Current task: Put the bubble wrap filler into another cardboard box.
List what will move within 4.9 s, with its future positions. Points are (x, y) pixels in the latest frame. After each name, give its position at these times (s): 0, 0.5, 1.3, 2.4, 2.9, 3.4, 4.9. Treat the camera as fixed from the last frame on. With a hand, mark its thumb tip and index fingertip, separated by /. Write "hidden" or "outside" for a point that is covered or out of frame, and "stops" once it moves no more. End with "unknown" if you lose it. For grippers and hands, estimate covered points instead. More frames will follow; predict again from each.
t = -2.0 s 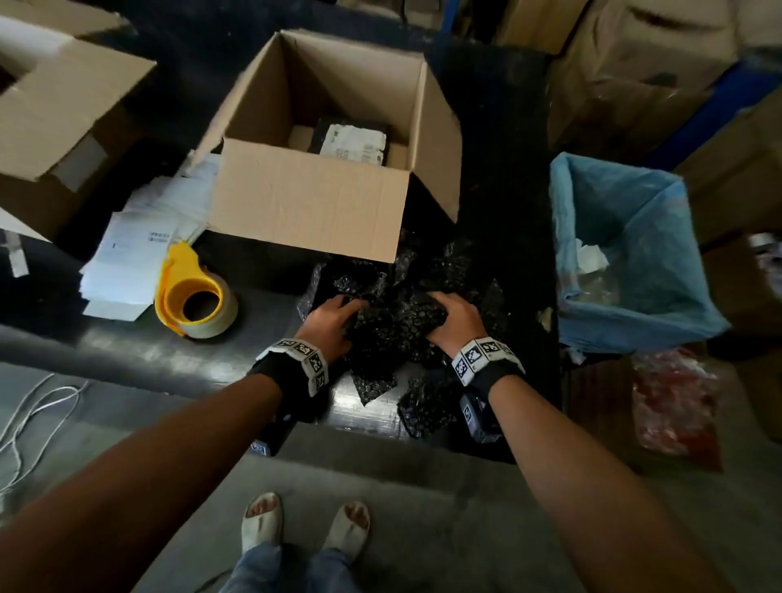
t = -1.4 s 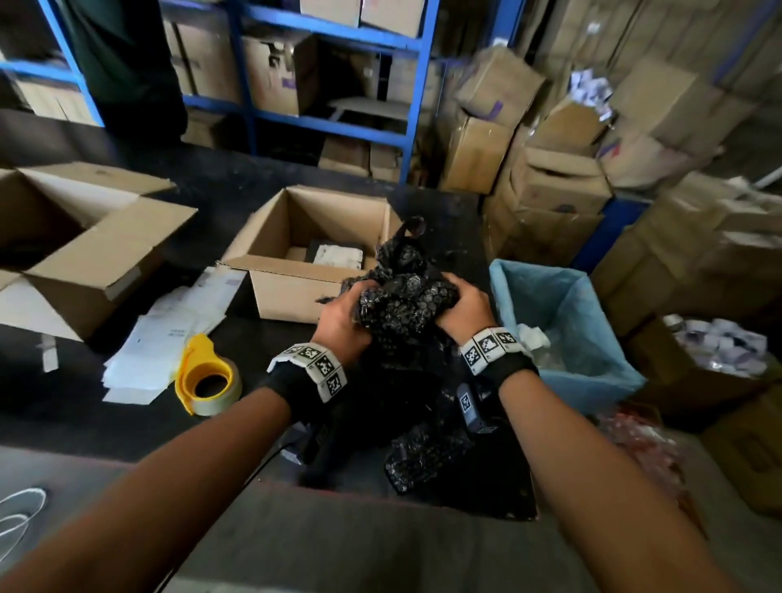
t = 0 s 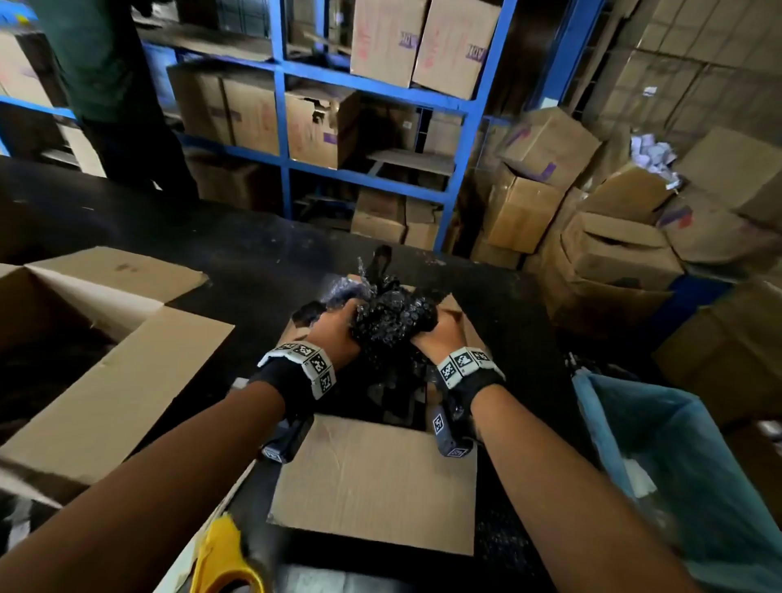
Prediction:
bundle of black bubble wrap: (389, 318) (399, 357) (382, 370) (405, 348) (401, 355) (386, 364) (386, 364)
crumpled black bubble wrap pieces: (499, 544) (499, 544) (499, 544) (499, 544) (499, 544) (499, 544) (471, 578)
left hand: (365, 336)/(364, 309) (401, 383)/(377, 344) (348, 311)/(351, 312) (391, 345)/(391, 326) (401, 373)/(378, 362) (372, 460)/(374, 456) unknown
right hand: (400, 330)/(406, 316) (411, 367)/(425, 340) (415, 366)/(424, 361) (427, 370)/(430, 338) (427, 378)/(426, 364) (526, 459)/(519, 441) outside/(497, 583)

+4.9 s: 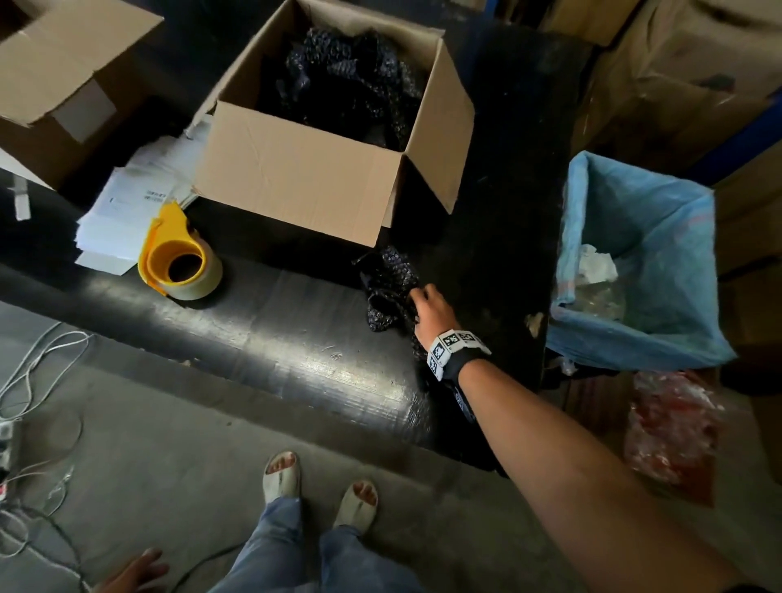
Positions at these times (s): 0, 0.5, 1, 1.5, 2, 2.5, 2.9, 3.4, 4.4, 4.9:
crumpled black bubble wrap pieces: (389, 289) (430, 259) hidden hidden hidden (335, 95) stops
right hand: (426, 318)/(413, 298) (455, 260)/(458, 260) unknown

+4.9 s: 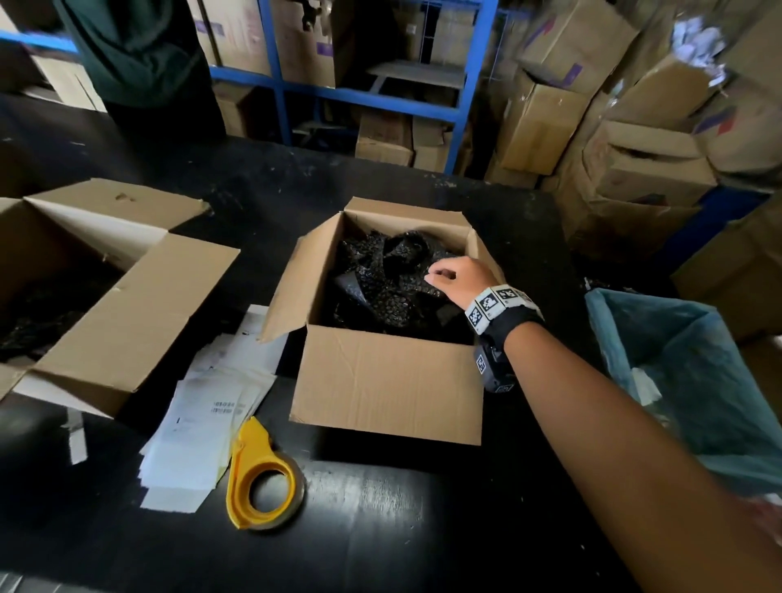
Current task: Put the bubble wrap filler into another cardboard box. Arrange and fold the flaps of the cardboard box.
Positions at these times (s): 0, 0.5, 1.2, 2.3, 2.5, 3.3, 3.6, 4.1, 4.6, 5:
small cardboard box: (391, 318) (393, 316) (395, 314) (426, 321) (407, 327) (406, 327) (406, 328) (437, 323) (442, 313) (435, 315)

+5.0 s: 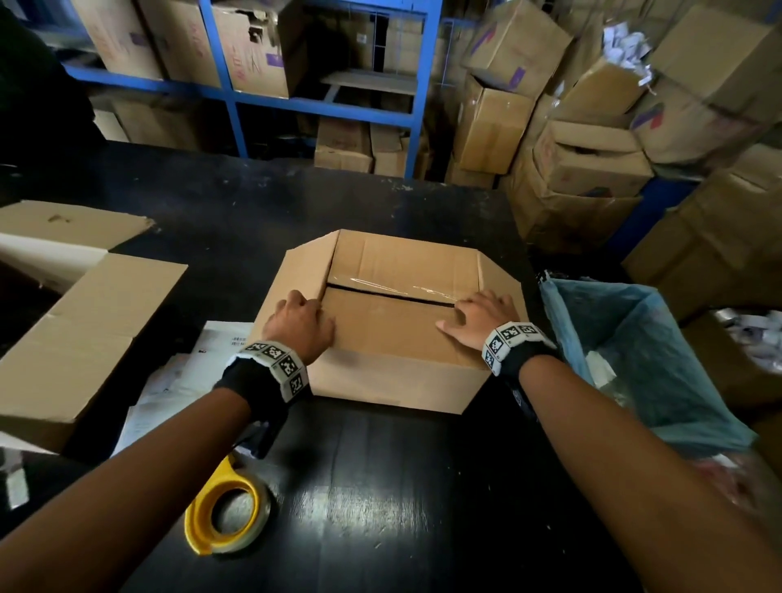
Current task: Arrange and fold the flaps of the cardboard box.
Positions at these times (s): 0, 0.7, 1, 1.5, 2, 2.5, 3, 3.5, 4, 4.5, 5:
small cardboard box: (391, 315) (393, 319) (396, 321) (404, 332) (401, 336) (391, 346) (400, 331) (395, 332) (407, 343) (420, 344) (404, 342)
left hand: (332, 315)/(315, 309) (340, 329)/(324, 310) (342, 329)/(323, 303) (302, 278)/(318, 294) (289, 336)/(330, 356) (332, 367)/(342, 352) (298, 309)/(282, 304) (268, 286)/(243, 272) (385, 315)/(383, 311) (406, 399)/(426, 353) (388, 394)/(395, 365)
right hand: (439, 319)/(457, 307) (431, 329)/(453, 313) (430, 328)/(451, 310) (481, 280)/(481, 295) (440, 324)/(440, 354) (460, 308)/(452, 279) (476, 220)/(478, 190) (453, 270)/(457, 244) (499, 304)/(509, 301) (561, 322)/(561, 311) (456, 334)/(450, 310)

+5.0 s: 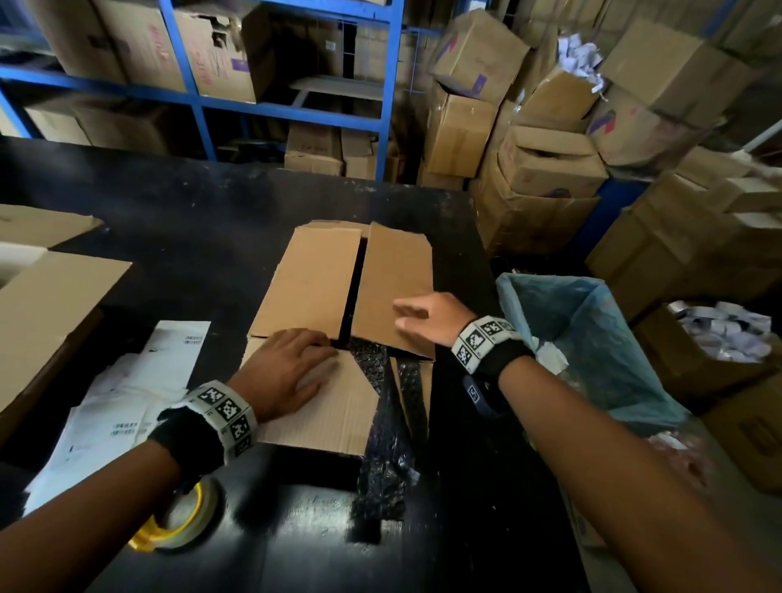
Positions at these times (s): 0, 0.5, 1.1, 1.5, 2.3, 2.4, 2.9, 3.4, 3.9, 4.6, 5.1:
small cardboard box: (346, 330) (348, 331) (344, 333) (356, 333) (364, 330) (365, 330) (372, 339) (371, 338) (363, 340) (353, 331) (353, 328)
bundle of black bubble wrap: (381, 364) (381, 364) (381, 364) (381, 364) (403, 336) (404, 336) (404, 328) (412, 297) (405, 305) (387, 303) hidden
left hand: (328, 381)/(337, 353) (312, 374)/(310, 341) (327, 387)/(337, 366) (392, 482)/(445, 440) (388, 420)/(385, 413) (403, 417)/(403, 403) (378, 312)/(374, 307) (396, 256)/(392, 255) (399, 327)/(392, 307) (319, 249)/(320, 238) (305, 231)/(299, 223)
right hand: (397, 322)/(394, 300) (395, 349)/(385, 312) (403, 340)/(368, 298) (459, 324)/(460, 275) (469, 317)/(480, 276) (469, 316)/(477, 273) (463, 318)/(465, 274) (462, 318)/(471, 267) (445, 315)/(446, 265) (403, 274)/(400, 268) (376, 294)/(373, 283)

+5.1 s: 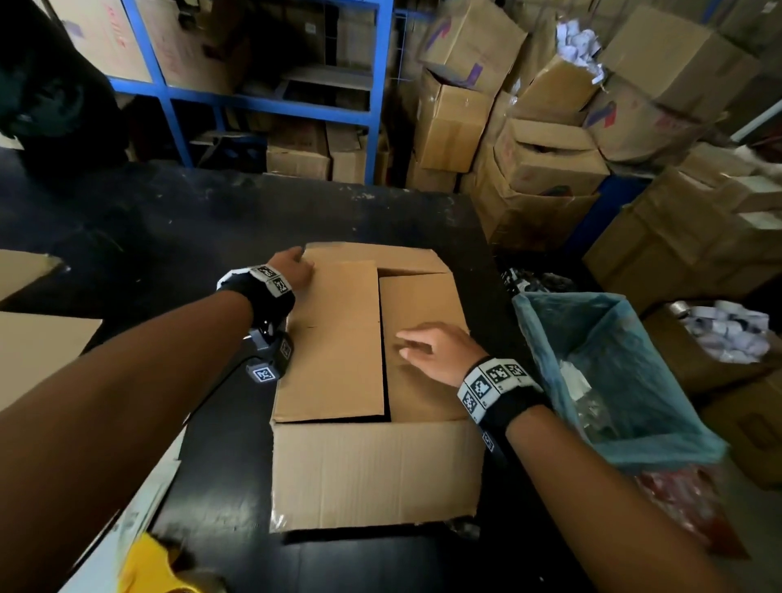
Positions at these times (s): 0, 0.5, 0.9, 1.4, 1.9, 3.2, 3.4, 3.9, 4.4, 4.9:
small cardboard box: (373, 381) (380, 375) (381, 383) (381, 390) (382, 380) (377, 391) (378, 389) (379, 376) (381, 393) (381, 402)
small black bubble wrap piece: hidden (392, 177) (392, 177) (380, 225) (415, 296) hidden hidden hidden hidden hidden
left hand: (310, 266)/(300, 253) (309, 240)/(308, 240) (307, 241)/(306, 251) (305, 251)/(301, 247) (385, 358)/(373, 291) (359, 353)/(354, 317) (339, 354)/(339, 321) (342, 356)/(329, 300) (336, 303)/(325, 259) (307, 422)/(274, 392)
right hand: (404, 349)/(397, 332) (431, 318)/(423, 307) (403, 214)/(408, 186) (399, 228)/(396, 213) (441, 313)/(442, 299) (418, 302)/(401, 295) (432, 284)/(427, 272) (445, 256)/(453, 221) (453, 284)/(449, 274) (445, 373)/(439, 343)

